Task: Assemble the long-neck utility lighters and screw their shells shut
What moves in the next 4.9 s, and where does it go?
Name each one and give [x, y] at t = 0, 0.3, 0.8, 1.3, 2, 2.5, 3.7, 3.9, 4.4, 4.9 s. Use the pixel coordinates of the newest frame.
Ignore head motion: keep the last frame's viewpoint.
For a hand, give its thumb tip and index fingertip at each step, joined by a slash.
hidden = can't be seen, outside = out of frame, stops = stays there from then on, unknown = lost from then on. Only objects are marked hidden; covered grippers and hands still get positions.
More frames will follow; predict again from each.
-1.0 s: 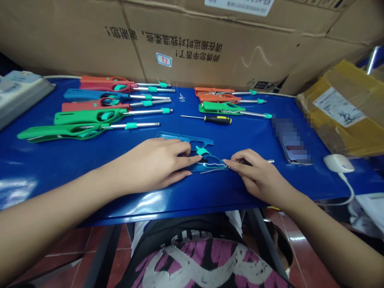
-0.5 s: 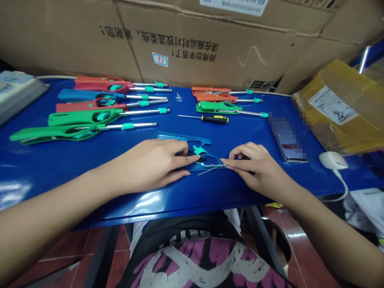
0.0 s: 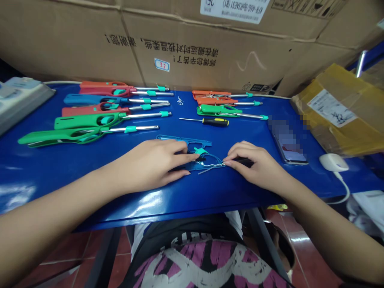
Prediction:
blue lighter body with wires and metal neck: [205, 163] [201, 157] [200, 154] [197, 155] [197, 155] [197, 154] [199, 154] [199, 155] stops
left hand: [188, 172]/[200, 158] [183, 164]/[194, 151] [187, 155]/[193, 152] [188, 153]/[191, 152] [188, 154]/[193, 153] [189, 154]/[193, 152] [191, 159]/[195, 159] [190, 160]/[194, 161] [191, 161]/[194, 162] [191, 160]/[196, 155]
right hand: [226, 163]/[225, 166] [218, 154]/[222, 158] [222, 156]/[214, 154] [209, 163]/[202, 164] [211, 159]/[210, 160] [206, 156]/[210, 156] [208, 160]/[221, 163] [206, 159]/[208, 157] [210, 157]/[206, 160] [209, 158]/[205, 159]

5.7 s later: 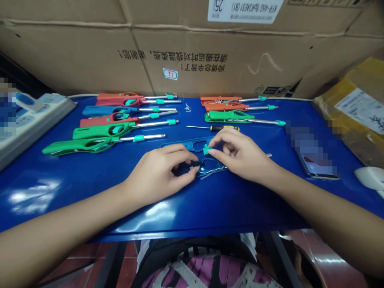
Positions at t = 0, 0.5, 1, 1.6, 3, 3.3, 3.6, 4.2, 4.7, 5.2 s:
small teal plastic trigger: [208, 150] [208, 164] [205, 161] [206, 162] [206, 164] [206, 166] stops
left hand: [195, 169]/[199, 163] [199, 167]/[208, 158] [202, 162]/[198, 164] [192, 167]/[197, 164] [196, 167]/[200, 165] [196, 168]/[198, 167] [197, 168]/[199, 167] [193, 172]/[194, 167] [196, 171]/[195, 168] [195, 171]/[199, 169]
right hand: [210, 152]/[211, 150] [204, 161]/[203, 158] [208, 167]/[206, 164] [218, 163]/[218, 167] [219, 165]/[216, 171] [220, 167]/[218, 173] [220, 167]/[221, 173] [221, 171]/[225, 176] [219, 173]/[226, 177] [218, 173]/[227, 177]

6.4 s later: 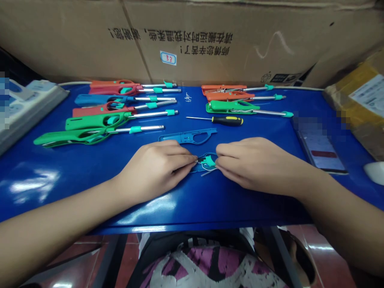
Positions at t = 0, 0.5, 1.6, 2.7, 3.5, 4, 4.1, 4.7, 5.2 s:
right hand: [220, 166]/[228, 171] [220, 165]/[228, 171] [221, 165]/[228, 170] [222, 167]/[228, 171] [224, 164]/[228, 170] [224, 164]/[229, 170] [224, 164]/[229, 169] [225, 162]/[229, 168] [230, 146]/[227, 151]

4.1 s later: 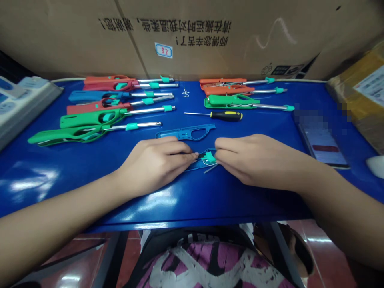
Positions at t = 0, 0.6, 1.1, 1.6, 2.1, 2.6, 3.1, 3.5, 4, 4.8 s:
small teal plastic trigger: [209, 158] [209, 155] [206, 154] [205, 153] [203, 153] stops
left hand: [193, 163]/[198, 159] [195, 163]/[198, 159] [191, 160]/[192, 160] [188, 160]/[199, 153] [188, 166]/[198, 155] [191, 166]/[203, 153] [191, 165]/[202, 157] [190, 165]/[201, 157] [189, 166]/[199, 158] [190, 164]/[198, 160]
right hand: [222, 160]/[228, 166] [224, 158]/[227, 164] [229, 141]/[226, 147] [212, 151]/[217, 155] [218, 146]/[222, 149] [211, 162]/[206, 160] [216, 165]/[214, 167] [225, 159]/[215, 159] [220, 155]/[218, 157] [212, 162]/[212, 163]

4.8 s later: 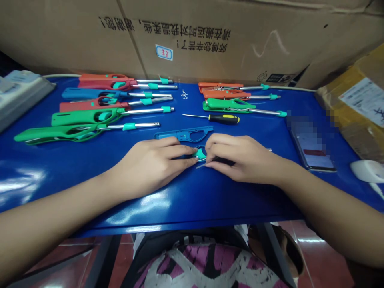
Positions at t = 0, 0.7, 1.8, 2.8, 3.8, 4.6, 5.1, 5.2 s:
left hand: [188, 166]/[197, 162] [187, 166]/[195, 161] [188, 167]/[201, 161] [189, 168]/[203, 162] [191, 171]/[201, 166] [191, 169]/[198, 164] [195, 168]/[200, 161] [196, 168]/[199, 155]
right hand: [211, 164]/[210, 165] [226, 164]/[213, 164] [219, 157]/[218, 162] [220, 158]/[218, 161] [223, 161]/[219, 166] [219, 163]/[217, 171] [217, 162]/[219, 165] [216, 160]/[219, 163]

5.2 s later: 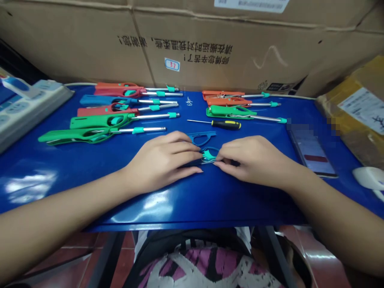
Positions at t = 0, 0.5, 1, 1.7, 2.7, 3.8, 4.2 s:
blue lighter body with wires and metal neck: [209, 158] [199, 161] [198, 161] [198, 168] [201, 169] stops
small teal plastic trigger: [208, 156] [207, 158] [205, 158] [203, 164] [206, 166] stops
small clear gas cartridge: hidden [159, 160] [158, 158] [190, 158] stops
left hand: [200, 169]/[202, 158] [174, 172]/[165, 151] [160, 166]/[162, 164] [197, 150]/[205, 158] [202, 164]/[208, 164] [201, 166]/[208, 167] [200, 166]/[206, 169]
right hand: [219, 162]/[222, 166] [216, 164]/[222, 165] [212, 168]/[212, 169] [208, 165]/[211, 171] [207, 163]/[212, 165] stops

